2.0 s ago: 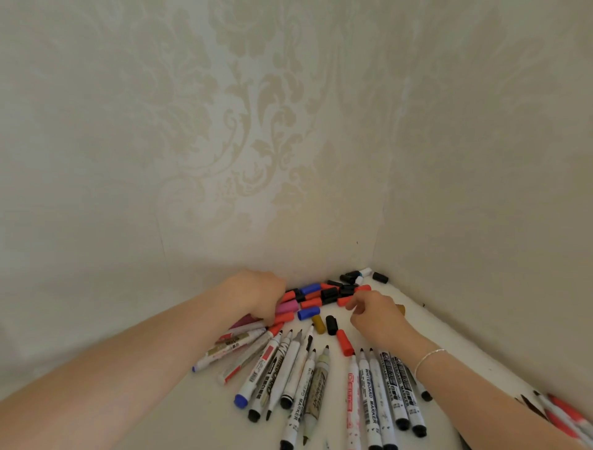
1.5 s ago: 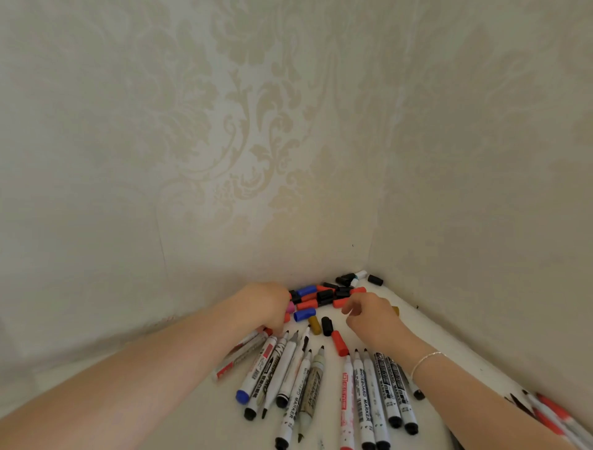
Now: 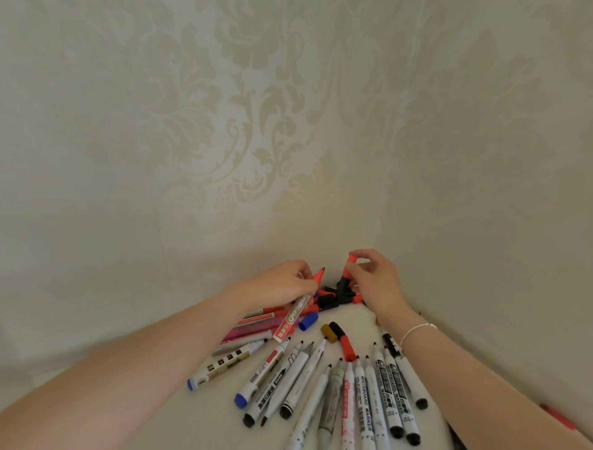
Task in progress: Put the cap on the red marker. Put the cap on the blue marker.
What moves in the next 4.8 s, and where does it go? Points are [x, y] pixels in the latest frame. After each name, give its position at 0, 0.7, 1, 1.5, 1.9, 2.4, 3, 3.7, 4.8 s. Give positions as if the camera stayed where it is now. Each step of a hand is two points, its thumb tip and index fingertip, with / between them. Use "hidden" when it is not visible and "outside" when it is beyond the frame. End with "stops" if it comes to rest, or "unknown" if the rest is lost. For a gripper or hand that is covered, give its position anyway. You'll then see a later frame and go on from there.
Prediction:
red marker with white barrel: [297, 309] [294, 309] [291, 306] [320, 279] [317, 286] [249, 321] stops
red marker cap: [350, 265] [341, 272] [327, 277] [334, 274] [330, 283] [285, 309] [285, 312] stops
blue marker with gold label: [227, 363] [227, 363] [227, 363] [227, 363] [227, 363] [227, 363] [222, 364] [282, 290] [312, 288]
blue marker cap: [308, 321] [308, 321] [308, 321] [308, 321] [308, 321] [308, 321] [304, 323] [345, 266] [331, 283]
left hand: [317, 287]/[317, 286] [322, 288]/[321, 288] [324, 279]/[322, 282] [334, 277]/[332, 271] [330, 283]/[326, 286] [275, 313]/[275, 303] [269, 348]/[253, 332] [304, 271]/[309, 277] [326, 290]/[319, 302]
right hand: [350, 264]/[347, 257] [341, 270]/[342, 265] [335, 268]/[332, 269] [337, 264]/[336, 267] [335, 274]/[331, 279] [343, 305]/[335, 302] [315, 317]/[294, 306] [345, 263]/[334, 254] [330, 275]/[318, 274]

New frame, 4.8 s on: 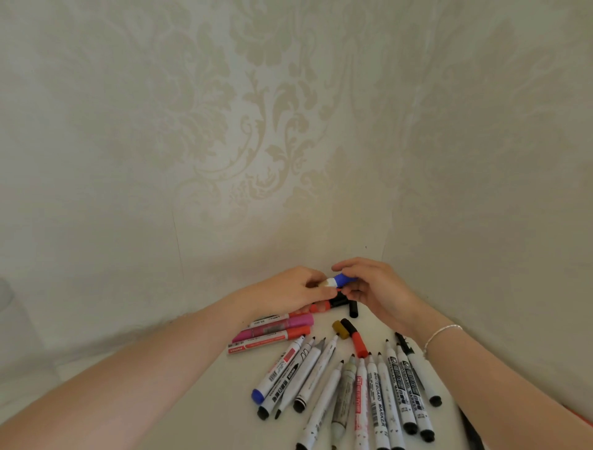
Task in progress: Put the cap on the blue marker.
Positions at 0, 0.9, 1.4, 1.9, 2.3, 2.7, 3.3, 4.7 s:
blue marker with gold label: [324, 284] [335, 269] [261, 316] [263, 316] [265, 315] stops
blue marker cap: [344, 279] [355, 264] [304, 302] [297, 304] [292, 306] stops
blue marker with red and gold label: [279, 368] [279, 368] [279, 368] [279, 368] [277, 366] [334, 285] [386, 289] [384, 274]
blue marker cap: [319, 291] [319, 291] [319, 291] [319, 291] [319, 291] hidden hidden [341, 259]
left hand: [339, 286]/[331, 298] [353, 266]/[342, 284] [294, 310]/[287, 301] [300, 325]/[277, 318] [296, 355]/[280, 353] [338, 271]/[334, 281] [317, 285]/[318, 287] [354, 267]/[358, 255]
right hand: [343, 272]/[331, 271] [359, 247]/[352, 273] [359, 275]/[356, 288] [349, 288]/[345, 295] [356, 288]/[347, 290] [329, 300]/[318, 290] [381, 302]/[371, 298] [385, 285]/[375, 276]

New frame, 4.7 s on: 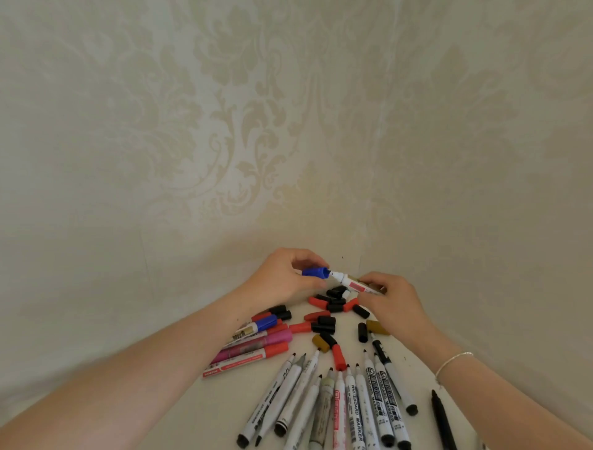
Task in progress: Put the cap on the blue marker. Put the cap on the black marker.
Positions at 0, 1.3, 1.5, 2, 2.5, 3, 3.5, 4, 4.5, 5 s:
blue marker with red and gold label: [357, 286] [338, 279] [337, 275] [344, 275] [230, 375] [223, 384] [234, 400] stops
blue marker cap: [315, 273] [310, 280] [311, 276] [313, 256] [272, 348] [267, 364] [273, 366] stops
black marker with white barrel: [266, 401] [266, 401] [266, 401] [266, 401] [266, 401] [266, 401] [270, 402] [276, 408] [281, 413] [302, 360]
black marker cap: [328, 339] [328, 339] [328, 339] [328, 339] [328, 339] [328, 339] [328, 339] [330, 323] [330, 318] [352, 319]
left hand: [328, 279]/[331, 268] [325, 270]/[322, 276] [325, 266]/[322, 270] [328, 265]/[332, 265] [260, 371]/[251, 356] [254, 382]/[249, 357] [290, 384]/[274, 383] [297, 387]/[284, 384] [300, 385]/[290, 381] [316, 345]/[309, 346]
right hand: [360, 296]/[349, 288] [320, 277]/[328, 277] [320, 272]/[330, 272] [333, 275]/[332, 271] [337, 301]/[333, 289] [335, 338]/[322, 328] [342, 334]/[334, 325] [329, 329]/[326, 313] [332, 318]/[329, 308] [360, 318]/[355, 309]

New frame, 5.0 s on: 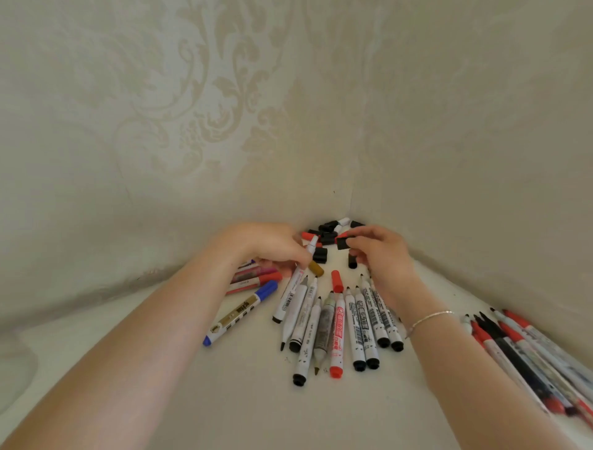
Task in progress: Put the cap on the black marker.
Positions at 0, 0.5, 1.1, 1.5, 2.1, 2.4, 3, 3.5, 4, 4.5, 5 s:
black marker with white barrel: [295, 281] [301, 257] [297, 253] [285, 267] [282, 259] [282, 255] [280, 252] [283, 252] [282, 248] stops
black marker cap: [343, 243] [344, 212] [336, 206] [352, 221] [352, 251] [350, 254] [352, 274] stops
black marker cap: [352, 261] [352, 261] [352, 261] [352, 261] [352, 261] [352, 261] [340, 266] [333, 261] [341, 207] [343, 201] [339, 204]
left hand: [307, 267]/[301, 268] [320, 241]/[324, 240] [315, 241]/[317, 238] [303, 251]/[298, 255] [300, 246]/[302, 246] [300, 241]/[302, 242] [299, 240]/[300, 240] [302, 243]/[303, 241] [302, 239]/[303, 238] [307, 230]/[309, 229] [308, 235]/[311, 235]
right hand: [350, 242]/[345, 234] [353, 209]/[350, 201] [345, 205]/[342, 198] [356, 215]/[357, 209] [353, 260]/[349, 249] [352, 260]/[345, 249] [354, 258]/[344, 255] [339, 261]/[334, 257] [342, 213]/[336, 201] stops

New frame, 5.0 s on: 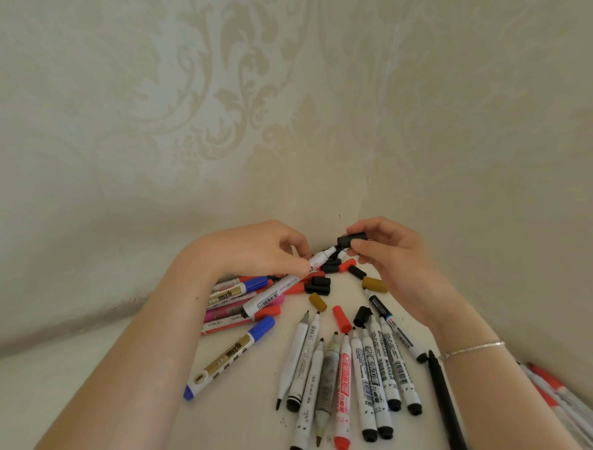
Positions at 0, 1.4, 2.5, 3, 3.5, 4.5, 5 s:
black marker with white barrel: [286, 283] [306, 249] [294, 234] [287, 230] [288, 231] [288, 226] [287, 222]
black marker cap: [352, 240] [342, 235] [351, 299] [342, 291] [332, 282] stops
black marker cap: [321, 281] [321, 281] [321, 281] [326, 249] [332, 213] [329, 208] [339, 203]
left hand: [313, 271]/[316, 270] [323, 237]/[324, 252] [309, 225]/[312, 228] [300, 221]/[305, 227] [301, 224]/[308, 224] [304, 219]/[311, 225] [302, 215]/[306, 224]
right hand: [352, 245]/[347, 232] [347, 237]/[342, 225] [350, 284]/[352, 287] [316, 284]/[312, 281] [335, 210]/[326, 203] [334, 206]/[327, 201] [342, 201]/[327, 194]

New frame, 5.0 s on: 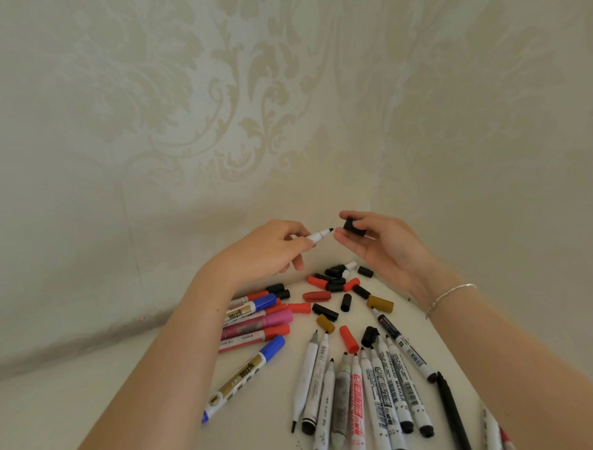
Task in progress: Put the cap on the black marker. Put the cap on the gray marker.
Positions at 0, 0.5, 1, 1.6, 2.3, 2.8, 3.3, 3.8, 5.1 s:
black marker with white barrel: [303, 244] [303, 245] [301, 246] [300, 243] [277, 285] [249, 334] [253, 344] [263, 342] [263, 342]
black marker cap: [354, 227] [342, 222] [329, 230] [330, 224] [319, 253] [283, 311] [284, 338] stops
white dual-tip marker with gray collar: [305, 379] [305, 379] [305, 379] [305, 379] [305, 379] [305, 379] [305, 379] [305, 379] [308, 232]
left hand: [316, 237]/[319, 245] [319, 236]/[321, 246] [323, 231]/[323, 244] [325, 225]/[329, 233] [316, 258]/[314, 261] [276, 330]/[266, 319] [273, 345]/[266, 326] [315, 339]/[301, 337] [301, 220]/[301, 218]
right hand: [353, 225]/[339, 217] [348, 219]/[338, 213] [334, 229]/[327, 223] [331, 215]/[332, 216] [318, 247]/[319, 247] [330, 287]/[322, 288] [327, 308]/[328, 301] [354, 287]/[350, 284] [348, 276]/[347, 275]

